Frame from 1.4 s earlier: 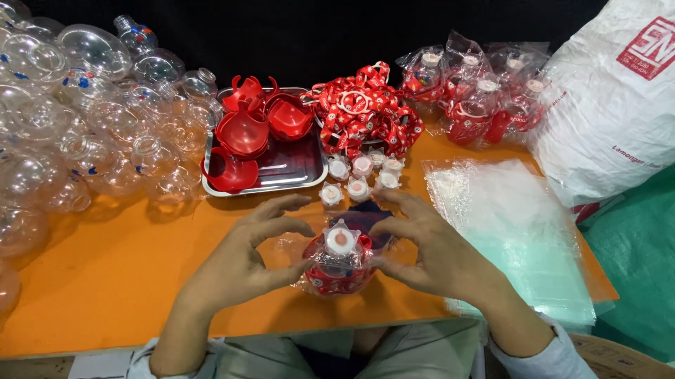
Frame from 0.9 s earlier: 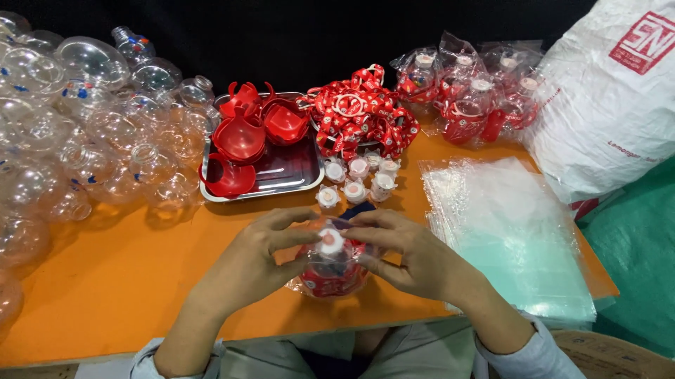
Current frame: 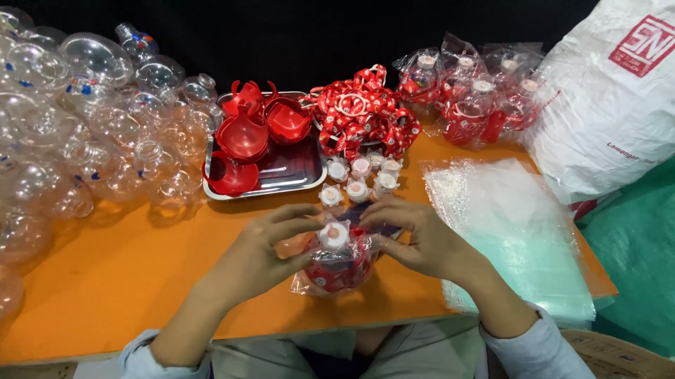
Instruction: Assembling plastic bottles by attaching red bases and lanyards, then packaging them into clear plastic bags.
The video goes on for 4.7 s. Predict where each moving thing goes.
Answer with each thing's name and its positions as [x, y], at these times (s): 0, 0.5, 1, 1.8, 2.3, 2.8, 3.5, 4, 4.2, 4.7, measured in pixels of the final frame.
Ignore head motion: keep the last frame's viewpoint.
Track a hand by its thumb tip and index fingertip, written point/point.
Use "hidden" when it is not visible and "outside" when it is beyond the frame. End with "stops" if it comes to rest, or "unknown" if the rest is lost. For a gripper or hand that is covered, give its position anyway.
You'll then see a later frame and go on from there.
bagged clear bottle with red base, lanyard and white cap: [336, 258] [342, 253] [344, 255] [350, 255] [390, 263] [483, 126] [447, 94] stops
left hand: [314, 250]/[325, 231] [295, 224]/[297, 240] [292, 225]/[279, 232] [333, 282]/[324, 238] [379, 316]/[365, 243] [469, 167]/[462, 107] [448, 124]/[427, 87] [447, 133]/[418, 75] [456, 111]/[430, 69] [450, 109]/[444, 79]
right hand: [365, 239]/[355, 228] [379, 211]/[374, 239] [367, 224]/[377, 242] [361, 236]/[354, 236] [399, 248]/[385, 242] [494, 121]/[484, 118] [443, 123]/[450, 116] [440, 129]/[467, 115] [430, 130]/[468, 114] [422, 135]/[451, 118]

